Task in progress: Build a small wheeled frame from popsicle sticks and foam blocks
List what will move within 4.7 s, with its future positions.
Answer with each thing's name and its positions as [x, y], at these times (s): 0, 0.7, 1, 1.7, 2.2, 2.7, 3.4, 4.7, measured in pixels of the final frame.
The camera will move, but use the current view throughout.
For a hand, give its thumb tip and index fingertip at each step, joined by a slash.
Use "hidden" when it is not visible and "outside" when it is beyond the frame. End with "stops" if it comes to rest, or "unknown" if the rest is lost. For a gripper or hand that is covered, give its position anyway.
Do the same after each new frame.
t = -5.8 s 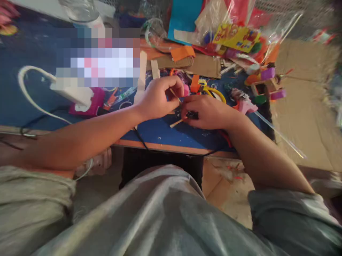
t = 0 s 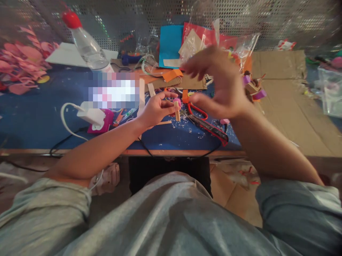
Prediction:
left hand: [181, 109]/[177, 97] [180, 107]/[174, 93] [182, 108]/[176, 95] [181, 105]/[174, 92] [180, 106]/[174, 92] [181, 107]/[175, 92] [180, 107]/[175, 92] [176, 104]/[171, 86]
right hand: [180, 103]/[174, 75] [172, 125]/[169, 99] [173, 123]/[171, 99] [174, 121]/[168, 93] [175, 118]/[169, 93] [175, 118]/[168, 96] [174, 120]/[169, 94] [175, 122]/[171, 97]

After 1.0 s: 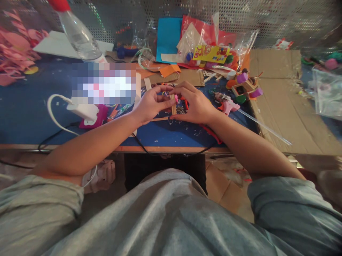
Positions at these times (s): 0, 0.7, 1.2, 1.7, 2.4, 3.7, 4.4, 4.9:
short thin wooden stick: [173, 105] [171, 102] [172, 102] [172, 102] [171, 103] [174, 102] [174, 116] [175, 118]
pair of short wooden sticks: [175, 105] [173, 102] [173, 102] [174, 102] [173, 103] [176, 102] [172, 119] [172, 119]
left hand: [179, 104]/[173, 91] [178, 100]/[171, 88] [177, 102]/[171, 87] [177, 103]/[172, 88] [177, 103]/[172, 88] [173, 100]/[168, 81] [166, 121]/[177, 90] [171, 128]/[177, 91]
right hand: [170, 119]/[167, 95] [170, 117]/[165, 88] [172, 115]/[165, 88] [171, 114]/[165, 91] [171, 116]/[166, 89] [171, 118]/[167, 93] [174, 128]/[166, 109] [176, 130]/[169, 110]

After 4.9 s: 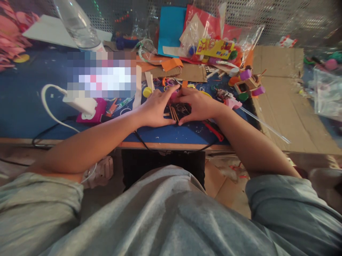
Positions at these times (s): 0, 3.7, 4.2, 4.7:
short thin wooden stick: [176, 114] [179, 104] stops
left hand: [171, 124]/[179, 86] [184, 113]/[181, 100] [183, 113]/[181, 100] [183, 113]/[181, 95]

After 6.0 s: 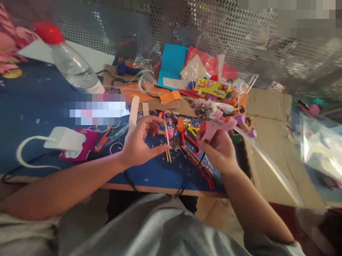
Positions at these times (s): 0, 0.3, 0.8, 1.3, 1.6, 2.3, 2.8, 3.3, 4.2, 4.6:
pink hot glue gun: [215, 124] [205, 119] [205, 132] [201, 144] [206, 152] [219, 151] [193, 151] [187, 153] stops
short thin wooden stick: [167, 134] [167, 133] [168, 136] [168, 137] [169, 138] [169, 131] [161, 143] stops
left hand: [172, 151]/[162, 122] [170, 149]/[163, 122] [172, 153]/[165, 126] [170, 157]/[164, 127] [172, 158]/[165, 131] [174, 144]/[163, 122] [162, 168]/[156, 136] [161, 167]/[155, 136] [161, 170]/[157, 139] [160, 171]/[157, 139]
right hand: [196, 140]/[203, 133] [196, 143]/[200, 130] [201, 139]/[202, 135] [194, 146]/[195, 145] [197, 156]/[192, 153] [203, 141]/[201, 136] [191, 155]/[188, 152] [187, 165]/[179, 156] [186, 167]/[180, 164] [185, 166]/[185, 166]

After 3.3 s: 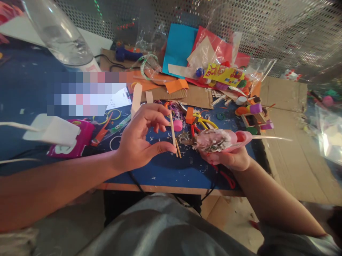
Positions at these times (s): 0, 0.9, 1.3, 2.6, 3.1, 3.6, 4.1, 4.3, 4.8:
short thin wooden stick: [173, 130] [173, 132] [173, 132] [174, 133] [173, 133] [173, 133] [175, 134] [175, 135] [176, 137]
left hand: [175, 162]/[167, 124] [176, 166]/[169, 127] [176, 167]/[170, 128] [175, 166]/[169, 130] [177, 165]/[169, 129] [177, 164]/[170, 130] [178, 163]/[170, 131] stops
right hand: [207, 159]/[195, 149] [205, 163]/[196, 159] [203, 162]/[202, 162] [205, 162]/[192, 154] [207, 164]/[190, 156] [207, 164]/[190, 155] [205, 161]/[193, 156] stops

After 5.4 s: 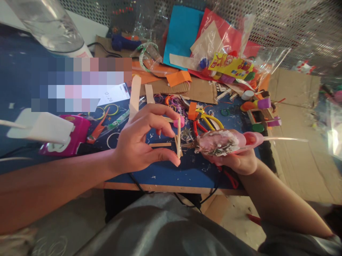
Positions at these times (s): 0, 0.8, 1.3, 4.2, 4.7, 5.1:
pink hot glue gun: [227, 142] [228, 142] [228, 141] [229, 135] stops
short thin wooden stick: [179, 138] [180, 141] [180, 143] [182, 149] stops
left hand: [182, 173]/[173, 137] [178, 177]/[170, 144] [178, 181]/[172, 146] [181, 180]/[171, 153] stops
right hand: [210, 161]/[200, 157] [209, 160]/[203, 157] [210, 159]/[211, 158] [214, 151]/[200, 136] [213, 150]/[200, 135] unknown

